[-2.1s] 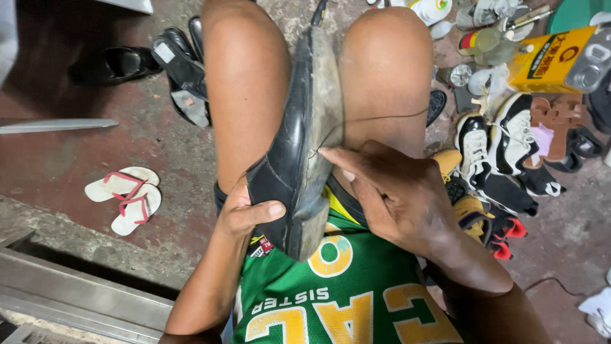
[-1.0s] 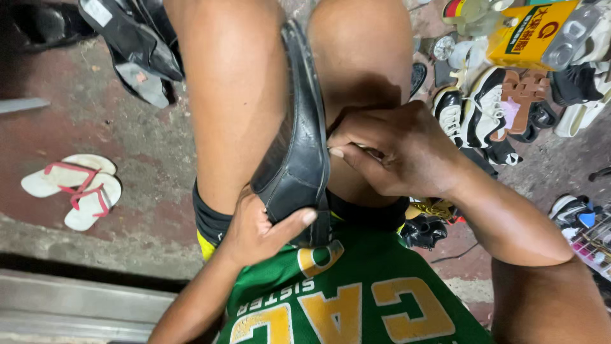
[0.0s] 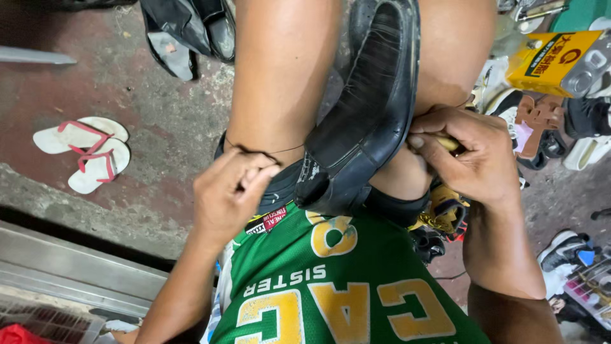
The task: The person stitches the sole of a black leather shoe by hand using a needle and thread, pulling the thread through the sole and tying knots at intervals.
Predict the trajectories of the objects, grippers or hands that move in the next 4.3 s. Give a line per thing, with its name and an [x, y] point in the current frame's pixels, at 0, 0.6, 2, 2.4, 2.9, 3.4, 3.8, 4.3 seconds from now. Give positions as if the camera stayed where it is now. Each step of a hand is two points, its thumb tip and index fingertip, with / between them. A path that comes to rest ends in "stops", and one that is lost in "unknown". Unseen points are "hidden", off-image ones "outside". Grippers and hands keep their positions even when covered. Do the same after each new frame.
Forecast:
black leather shoe: [368, 119] [362, 114] [329, 128] [325, 123] [323, 125] [329, 125] [377, 89] [404, 83]
wooden-handled stitching awl: [441, 141] [438, 138] [390, 135] [383, 127] [397, 123] [416, 125] [425, 140] [437, 149]
black thread: [282, 151] [270, 152] hidden [447, 91] [420, 115] [430, 111] [470, 102] [464, 128]
left hand: [274, 168]/[269, 159] [292, 172]/[283, 162] [320, 163]/[326, 133] [314, 164]/[322, 141] [303, 168]/[313, 163] [275, 195]/[288, 176] [410, 151]/[416, 130] [397, 145]/[416, 100]
right hand: [419, 138]/[417, 135] [417, 138]/[415, 129] [406, 149]/[406, 139] [392, 132]/[395, 124] [387, 146]/[419, 119] [419, 136]/[464, 120] [410, 156]/[442, 135] [407, 161]/[419, 151]

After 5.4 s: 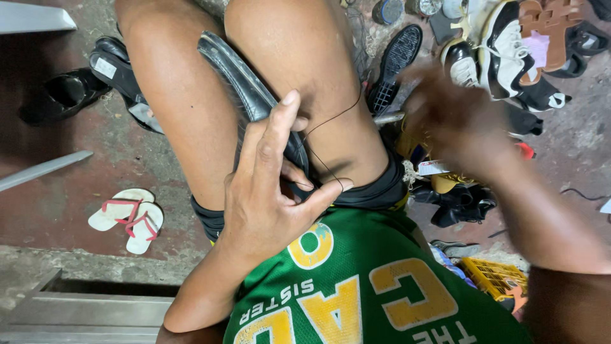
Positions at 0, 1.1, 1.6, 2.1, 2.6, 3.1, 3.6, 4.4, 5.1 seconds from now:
black leather shoe: [260, 107] [268, 139] [271, 134] [261, 135] [267, 137] [263, 142] [261, 142] [258, 159] [257, 153]
wooden-handled stitching awl: hidden [333, 133] [336, 124] [335, 135] [332, 131] [297, 148] [286, 144] [339, 151] [282, 180]
black thread: [334, 117] [320, 129] [315, 123] [309, 113] [338, 85] [319, 92] [317, 89] [300, 109] [300, 109]
left hand: [347, 183]/[289, 88] [199, 232]/[194, 259] [253, 224]/[245, 206] [260, 175]/[270, 163] [268, 190]/[267, 163] [280, 183]/[283, 160] [277, 191]/[287, 181] [226, 217]/[236, 167] [230, 217]/[248, 165]
right hand: [435, 112]/[411, 78] [295, 160]/[306, 103] [298, 158]/[307, 101] [313, 174]/[313, 86] [316, 142]/[323, 134] [263, 149]/[279, 150] [253, 139]/[272, 143] [328, 144]/[309, 129] [281, 181]/[249, 163]

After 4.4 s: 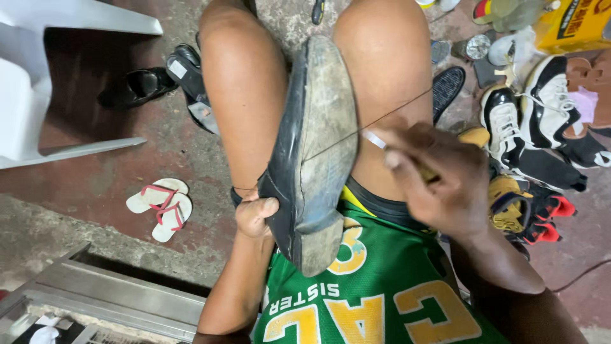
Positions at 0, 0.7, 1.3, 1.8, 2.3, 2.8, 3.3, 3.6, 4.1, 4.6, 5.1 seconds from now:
black leather shoe: [310, 158] [312, 151] [311, 149] [313, 144] [317, 137] [326, 139] [323, 139] [331, 143] [321, 154] stops
wooden-handled stitching awl: [401, 156] [350, 170] [348, 140] [336, 138] [376, 130] [392, 132] [389, 135] [366, 138] [343, 141] [343, 142] [351, 143]
black thread: [372, 122] [372, 122] [372, 122] [372, 122] [249, 175] [381, 97] [288, 159] [252, 183] [255, 189] [255, 190] [349, 142]
left hand: [273, 204]/[288, 163] [278, 204]/[300, 162] [324, 202]/[323, 181] [324, 196]/[324, 177] [256, 202]/[268, 209] [295, 193]/[275, 164] [248, 196]/[259, 194] [308, 187]/[325, 171] [312, 187]/[316, 165] [313, 187]/[315, 164] [300, 193]/[307, 168]
right hand: [391, 148]/[377, 131] [346, 173]/[326, 148] [363, 141]/[343, 130] [345, 137]/[330, 135] [349, 135]/[351, 130] [375, 133]/[375, 128] [373, 139]/[363, 131] [379, 143]/[356, 129] [356, 148]/[347, 139] [360, 149]/[350, 141] [355, 157]/[364, 136]

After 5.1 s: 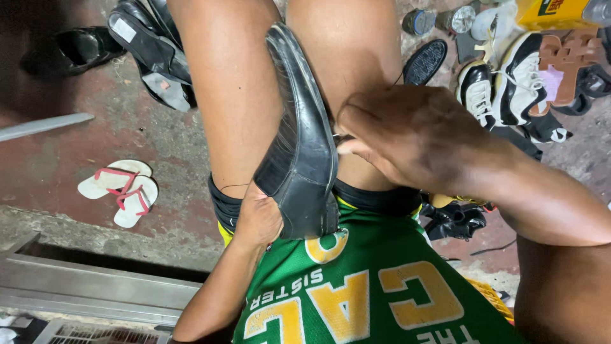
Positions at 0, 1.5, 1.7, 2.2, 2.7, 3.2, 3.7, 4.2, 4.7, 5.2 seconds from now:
black leather shoe: [301, 143] [329, 106] [336, 134] [321, 87] [306, 93] [315, 90] [300, 137] [297, 132] [301, 132] [294, 136]
wooden-handled stitching awl: [342, 138] [392, 136] [393, 147] [376, 147] [373, 157] [370, 166] [403, 139] [363, 129] [366, 131] [366, 137]
black thread: [340, 137] [372, 130] [360, 147] [366, 154] [364, 114] [385, 108] [357, 123] [239, 193] [247, 148] [350, 115]
left hand: [281, 185]/[288, 157] [346, 129]/[341, 124] [330, 139]/[330, 100] [382, 180]/[360, 76] [380, 200]/[341, 80] [364, 190]/[342, 102] [260, 200]/[249, 196] [196, 215]/[192, 237] [276, 191]/[278, 188] [276, 174]/[284, 163]
right hand: [346, 153]/[357, 131] [360, 177]/[365, 118] [362, 164]/[366, 142] [359, 151]/[368, 138] [570, 38]/[575, 15] [391, 149]/[380, 124] [376, 164]/[388, 107] [319, 155]/[341, 92] [319, 159]/[338, 94] [326, 169]/[353, 73]

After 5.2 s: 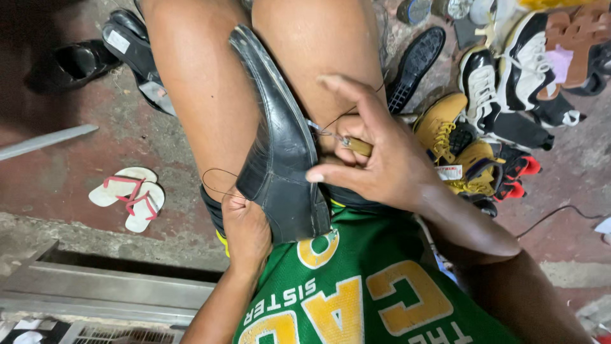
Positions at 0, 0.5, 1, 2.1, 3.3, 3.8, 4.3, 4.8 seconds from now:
black leather shoe: [284, 143] [285, 146] [282, 152] [268, 151] [272, 154] [274, 158] [272, 156] [290, 150]
wooden-handled stitching awl: [348, 142] [343, 137] [322, 140] [417, 82] [359, 152] [335, 143] [309, 128] [356, 130]
black thread: [334, 119] [333, 133] [342, 66] [341, 111] [328, 96] [328, 96] [268, 153] [229, 188]
left hand: [268, 182]/[275, 171] [272, 187]/[271, 163] [285, 188]/[294, 169] [244, 207]/[261, 154] [282, 222]/[284, 172] [292, 218]/[285, 177] [286, 209]/[281, 171] [161, 213]/[180, 218]
right hand: [312, 176]/[331, 79] [328, 156]/[337, 132] [287, 142]/[302, 148] [408, 86]/[387, 83] [338, 152]/[313, 139] [322, 142]/[300, 136] [294, 133]/[299, 130] [339, 135]/[332, 127]

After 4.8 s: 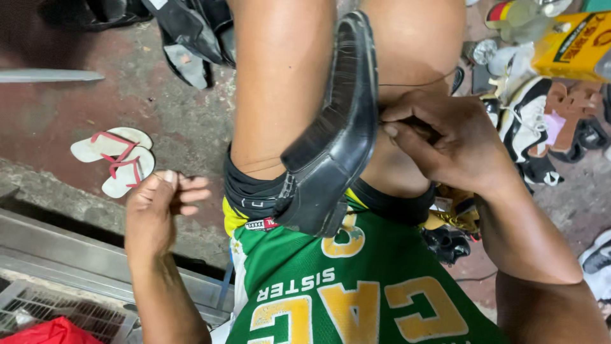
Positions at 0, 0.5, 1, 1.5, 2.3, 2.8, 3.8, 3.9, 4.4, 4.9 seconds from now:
black leather shoe: [339, 134] [346, 134] [346, 130] [341, 137] [332, 144] [330, 143] [321, 149] [323, 148] [319, 150] [315, 148]
wooden-handled stitching awl: [412, 127] [426, 134] [429, 131] [417, 130] [422, 139] [425, 144] [377, 134] [378, 133] [375, 134] [382, 133]
black thread: [258, 162] [252, 161] [270, 166] [267, 172] [249, 164] [249, 165] [250, 166] [249, 164] [251, 164] [374, 132]
left hand: [172, 176]/[189, 185] [136, 157]/[133, 152] [270, 173]/[262, 159] [260, 172]/[256, 169] [278, 191]/[279, 183] [275, 185]/[288, 185] [313, 177]/[319, 157] [313, 177]/[320, 158] [309, 175]/[319, 157] [303, 182]/[306, 157]
right hand: [392, 129]/[388, 119] [401, 128]/[399, 121] [402, 130]/[396, 119] [399, 133]/[392, 119] [391, 140]/[384, 129] [391, 145]/[383, 132] [389, 139]/[378, 129] [387, 138]/[378, 129] [385, 138]/[384, 129] [376, 151]/[401, 128]

